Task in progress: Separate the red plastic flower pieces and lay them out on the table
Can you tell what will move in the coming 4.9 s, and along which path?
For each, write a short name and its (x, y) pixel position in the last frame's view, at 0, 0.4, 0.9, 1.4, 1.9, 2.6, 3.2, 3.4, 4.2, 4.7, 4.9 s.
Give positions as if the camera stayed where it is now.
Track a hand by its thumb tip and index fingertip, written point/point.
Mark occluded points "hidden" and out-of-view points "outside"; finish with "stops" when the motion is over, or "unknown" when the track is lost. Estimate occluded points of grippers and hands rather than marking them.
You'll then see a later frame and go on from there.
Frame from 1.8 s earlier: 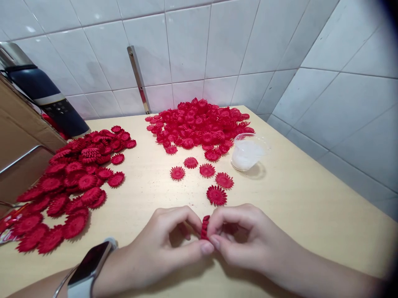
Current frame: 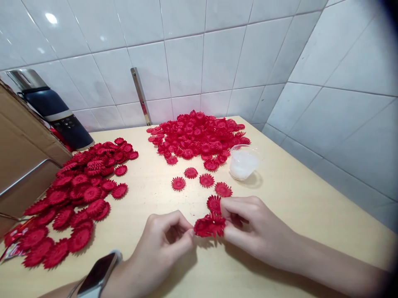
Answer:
stack of red plastic flower pieces: (210, 226) (207, 231) (209, 250) (207, 223) (204, 227) (213, 238) (209, 242) (214, 263) (215, 290) (225, 256) (224, 224)
dark red plastic flower piece: hidden hidden hidden hidden hidden hidden hidden hidden hidden (195, 257) (195, 245)
left hand: (194, 235)/(196, 247) (188, 227)/(191, 238) (192, 233)/(195, 243) (196, 233)/(201, 239) (196, 230)/(203, 243) (214, 271)/(211, 255) (197, 250)/(192, 267) (200, 265)/(198, 286) (207, 291)/outside (188, 262)/(182, 281) (192, 249)/(182, 266)
right hand: (230, 224)/(240, 229) (232, 240)/(246, 249) (232, 264)/(244, 297) (221, 224)/(230, 238) (212, 233)/(229, 248) (216, 239)/(226, 259) (215, 244)/(224, 267) (228, 264)/(231, 281) (229, 273)/(238, 295) (232, 255)/(237, 273) (219, 226)/(242, 250)

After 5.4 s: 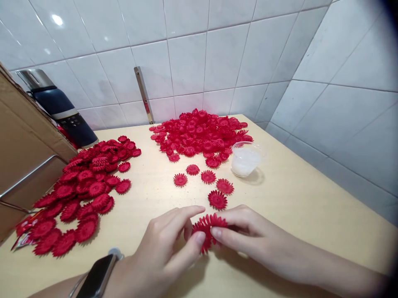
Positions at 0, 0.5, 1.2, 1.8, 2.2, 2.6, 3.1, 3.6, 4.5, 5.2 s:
stack of red plastic flower pieces: (215, 224) (216, 229) (217, 234) (209, 226) (208, 227) (208, 229) (207, 223) (194, 219) (209, 233) (200, 220)
thin red plastic flower piece: hidden hidden hidden hidden hidden hidden hidden (224, 186) (214, 200) (221, 212)
left hand: (200, 233)/(209, 217) (201, 240)/(206, 220) (208, 247)/(211, 254) (214, 249)/(217, 247) (208, 238)/(213, 242) (215, 254)/(215, 245) (198, 231)/(204, 245) (185, 214)/(182, 227) (198, 224)/(205, 236) (191, 214)/(201, 222)
right hand: (210, 230)/(215, 256) (219, 226)/(227, 247) (217, 235)/(232, 259) (210, 242)/(220, 249) (209, 235)/(215, 247) (210, 238)/(215, 252) (223, 218)/(227, 224) (236, 191)/(234, 198) (225, 211)/(227, 222) (217, 212)/(236, 231)

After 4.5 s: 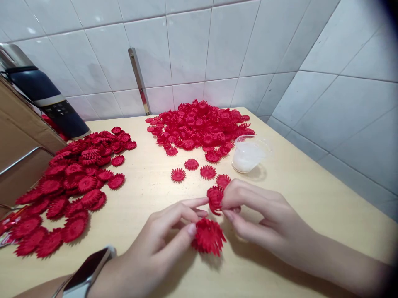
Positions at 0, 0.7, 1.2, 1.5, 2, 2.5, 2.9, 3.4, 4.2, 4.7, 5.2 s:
stack of red plastic flower pieces: (210, 236) (200, 221) (198, 215) (200, 217) (220, 258) (201, 222) (186, 193) (200, 216) (200, 214) (207, 224) (207, 225)
thin red plastic flower piece: (216, 199) (222, 212) (229, 206) (228, 211) (230, 217) (224, 191) (221, 175) (217, 177) stops
left hand: (197, 225)/(204, 239) (190, 215)/(201, 223) (189, 214)/(199, 224) (192, 211)/(197, 224) (202, 242)/(215, 255) (190, 215)/(200, 223) (179, 194)/(183, 198) (191, 210)/(199, 215) (188, 209)/(193, 221) (198, 222)/(205, 231) (202, 231)/(207, 239)
right hand: (228, 210)/(230, 223) (218, 212)/(239, 233) (219, 200)/(246, 228) (218, 203)/(250, 227) (215, 219)/(254, 238) (217, 226)/(226, 253) (230, 174)/(222, 166) (215, 220)/(193, 214) (240, 185)/(227, 164) (215, 227)/(210, 231) (208, 229)/(208, 238)

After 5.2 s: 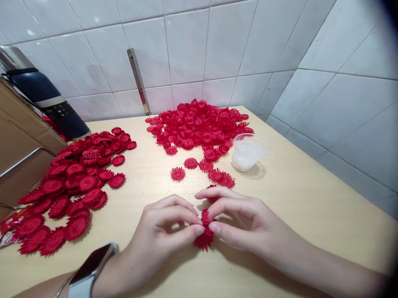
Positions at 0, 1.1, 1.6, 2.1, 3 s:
left hand: (201, 227)/(206, 235) (207, 239)/(214, 246) (205, 232)/(210, 239) (202, 235)/(205, 244) (188, 218)/(188, 221)
right hand: (207, 226)/(207, 234) (210, 232)/(205, 239) (209, 228)/(206, 237) (207, 232)/(208, 240) (211, 218)/(217, 231)

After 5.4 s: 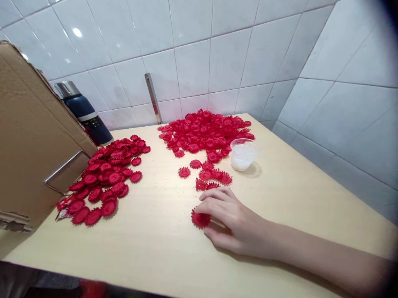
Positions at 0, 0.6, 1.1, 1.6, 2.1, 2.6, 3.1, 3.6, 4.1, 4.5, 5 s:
stack of red plastic flower pieces: hidden hidden (201, 190) (207, 193) (203, 202) (205, 201) (201, 204) (204, 207) (204, 201) (197, 198) (201, 201)
dark red plastic flower piece: (200, 217) (211, 191) (211, 185) (211, 185) (211, 185) (211, 185) (211, 185) (211, 185) (211, 185) (211, 185) hidden
thin red plastic flower piece: hidden hidden hidden hidden hidden hidden hidden hidden hidden (222, 175) (210, 185)
right hand: (212, 226)/(198, 223) (222, 205)/(212, 204) (212, 202)/(207, 211) (206, 202)/(215, 199) (203, 207)/(211, 202) (206, 203)/(213, 200) (207, 197)/(214, 198) (209, 213)/(206, 217) (218, 198)/(218, 204) (227, 180)/(229, 185) (220, 202)/(210, 201)

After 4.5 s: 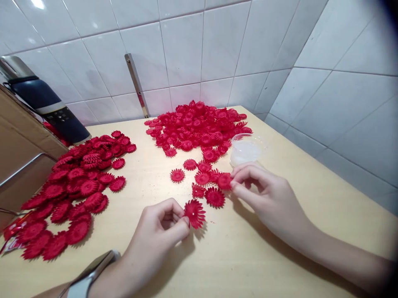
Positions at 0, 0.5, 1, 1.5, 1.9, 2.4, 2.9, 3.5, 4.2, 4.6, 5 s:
stack of red plastic flower pieces: (195, 214) (201, 219) (208, 214) (208, 216) (208, 220) (206, 219) (207, 223) (209, 225) (208, 224) (212, 230) (211, 228)
thin red plastic flower piece: (225, 181) (212, 196) stops
left hand: (192, 224)/(186, 231) (198, 220)/(196, 232) (207, 225)/(209, 224) (211, 230)/(211, 227) (210, 228)/(210, 231) (211, 230)/(210, 230) (213, 234)/(214, 234) (209, 227)/(216, 233) (210, 228)/(213, 234) (213, 234)/(216, 237) (212, 236)/(216, 239)
right hand: (231, 187)/(235, 194) (228, 223)/(217, 225) (217, 226)/(213, 234) (219, 228)/(216, 238) (215, 237)/(214, 245) (215, 235)/(217, 245) (209, 226)/(214, 232) (209, 219)/(215, 233) (209, 228)/(213, 232) (210, 224)/(218, 236) (208, 241)/(218, 240)

